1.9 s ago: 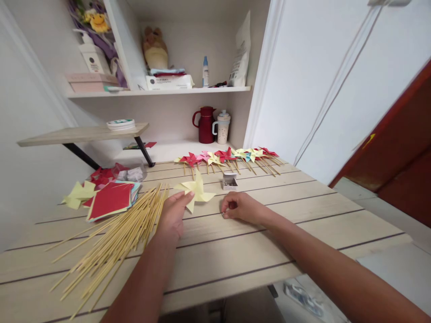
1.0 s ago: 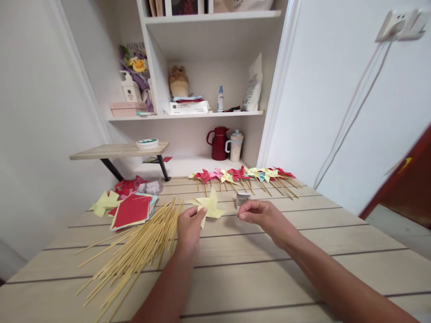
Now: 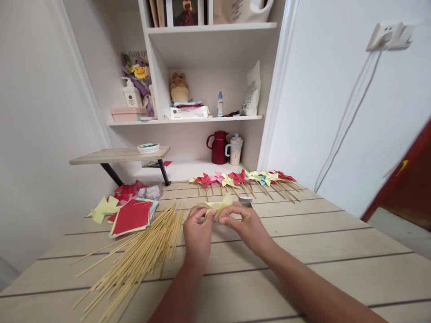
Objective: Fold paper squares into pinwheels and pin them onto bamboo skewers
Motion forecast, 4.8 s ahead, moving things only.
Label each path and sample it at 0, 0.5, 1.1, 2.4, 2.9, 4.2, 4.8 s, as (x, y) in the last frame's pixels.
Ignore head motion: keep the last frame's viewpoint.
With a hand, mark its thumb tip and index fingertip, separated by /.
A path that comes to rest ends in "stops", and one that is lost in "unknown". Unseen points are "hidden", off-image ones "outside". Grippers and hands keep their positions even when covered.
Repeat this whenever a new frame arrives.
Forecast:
left hand: (215, 211)/(217, 217) (217, 212)/(218, 217) (218, 212)/(215, 217) (218, 212)/(217, 213) (220, 212)/(218, 211) (218, 210)/(220, 214) (219, 208)/(218, 206)
right hand: (219, 218)/(221, 222) (222, 214)/(224, 219) (224, 214)/(226, 219) (224, 212)/(232, 195) (223, 213)/(220, 210) stops

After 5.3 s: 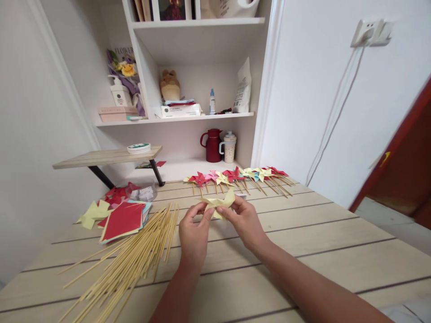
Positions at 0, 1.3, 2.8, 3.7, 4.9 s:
yellow paper pinwheel: (220, 203) (221, 210) (228, 215) (239, 200) (239, 199)
left hand: (212, 208)/(209, 204) (212, 212)/(215, 213) (215, 216)/(222, 215) (202, 224)/(205, 217) (195, 284)/(207, 268)
right hand: (218, 208)/(216, 202) (221, 211)/(225, 213) (227, 209)/(226, 213) (233, 201)/(237, 198) (233, 202)/(237, 197)

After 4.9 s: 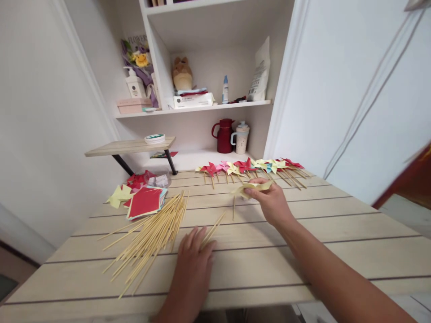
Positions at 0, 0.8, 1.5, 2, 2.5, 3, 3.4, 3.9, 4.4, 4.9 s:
yellow paper pinwheel: (251, 188) (268, 175) (267, 177) (246, 183) (245, 180) (252, 189) (247, 203) (243, 207) (248, 208) (250, 212)
bamboo skewer: (212, 230) (216, 224) (217, 216) (215, 206) (227, 205) (207, 192) (212, 192) (223, 196) (228, 199) (232, 202)
bamboo skewer: (211, 234) (218, 230) (223, 226) (223, 226) (223, 226) (223, 226) (223, 226) (223, 226) hidden hidden
left hand: (208, 258)/(218, 246) (209, 229)/(211, 226) (212, 219)/(213, 222) (209, 208)/(211, 212) (223, 208)/(229, 209) (209, 194)/(213, 199) (213, 194)/(218, 201) (223, 202)/(227, 208) (219, 208)/(228, 204) (225, 209)/(230, 207)
right hand: (244, 190)/(248, 186) (261, 178)/(266, 172) (262, 179)/(263, 172) (244, 186)/(244, 185) (244, 182)/(244, 183) (247, 188)/(247, 187) (246, 200)/(242, 200) (243, 202)/(242, 203) (249, 203)/(248, 202) (257, 207)/(248, 205)

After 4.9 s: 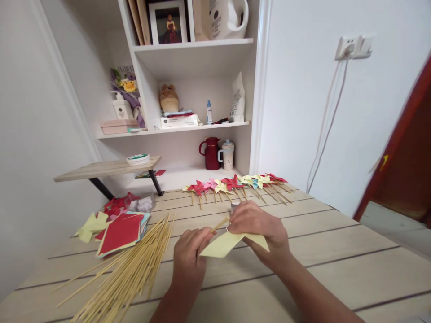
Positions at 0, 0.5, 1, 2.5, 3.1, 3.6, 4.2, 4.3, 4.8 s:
yellow paper pinwheel: (232, 241) (232, 239) (232, 240) (233, 240) (234, 242) (233, 241) (233, 240) (233, 239) (237, 251)
bamboo skewer: (217, 228) (218, 229) (218, 230) (219, 232) (219, 233) (220, 233) (220, 238) (220, 238) (220, 243)
left hand: (209, 237)/(215, 234) (206, 239)/(215, 234) (206, 240)/(216, 236) (207, 241)/(217, 237) (208, 241)/(218, 239) (208, 243)/(217, 238) (209, 246)/(214, 241) (209, 245)/(214, 244) (209, 250)/(213, 242)
right hand: (239, 235)/(229, 233) (234, 231)/(230, 232) (234, 232)/(231, 233) (234, 233)/(232, 233) (234, 233)/(232, 234) (235, 231)/(232, 233) (236, 237)/(239, 234) (236, 237)/(241, 230) (239, 243)/(234, 237)

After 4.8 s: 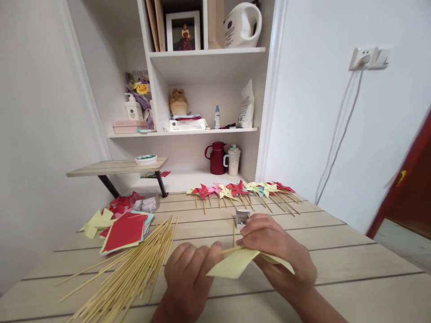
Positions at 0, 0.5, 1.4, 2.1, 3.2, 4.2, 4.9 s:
yellow paper pinwheel: (246, 260) (254, 269) (242, 253) (193, 208) (219, 223) (226, 226) (224, 223)
small metal pin: hidden hidden hidden (194, 209) (218, 224) (226, 226) (223, 224)
bamboo skewer: (228, 250) (230, 255) (226, 243) (191, 246) hidden hidden hidden
left hand: (216, 257)/(220, 248) (218, 261)/(222, 249) (215, 245)/(219, 240) (196, 223)/(198, 224) (206, 236)/(212, 239) stops
right hand: (248, 252)/(245, 245) (253, 256)/(245, 240) (244, 243)/(237, 232) (233, 217)/(232, 210) (238, 215)/(238, 204) (238, 217)/(238, 224) (238, 215)/(237, 200)

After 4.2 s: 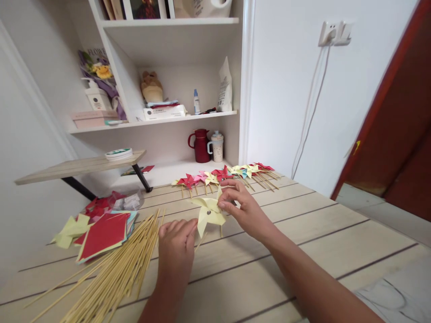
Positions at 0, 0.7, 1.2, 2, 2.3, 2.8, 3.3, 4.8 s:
right hand: (219, 201)/(220, 208) (219, 199)/(218, 185) (223, 201)/(218, 200) (226, 200)/(222, 208) (227, 203)/(224, 209) (223, 206)/(220, 210) (233, 187)/(228, 179) (221, 205)/(223, 208)

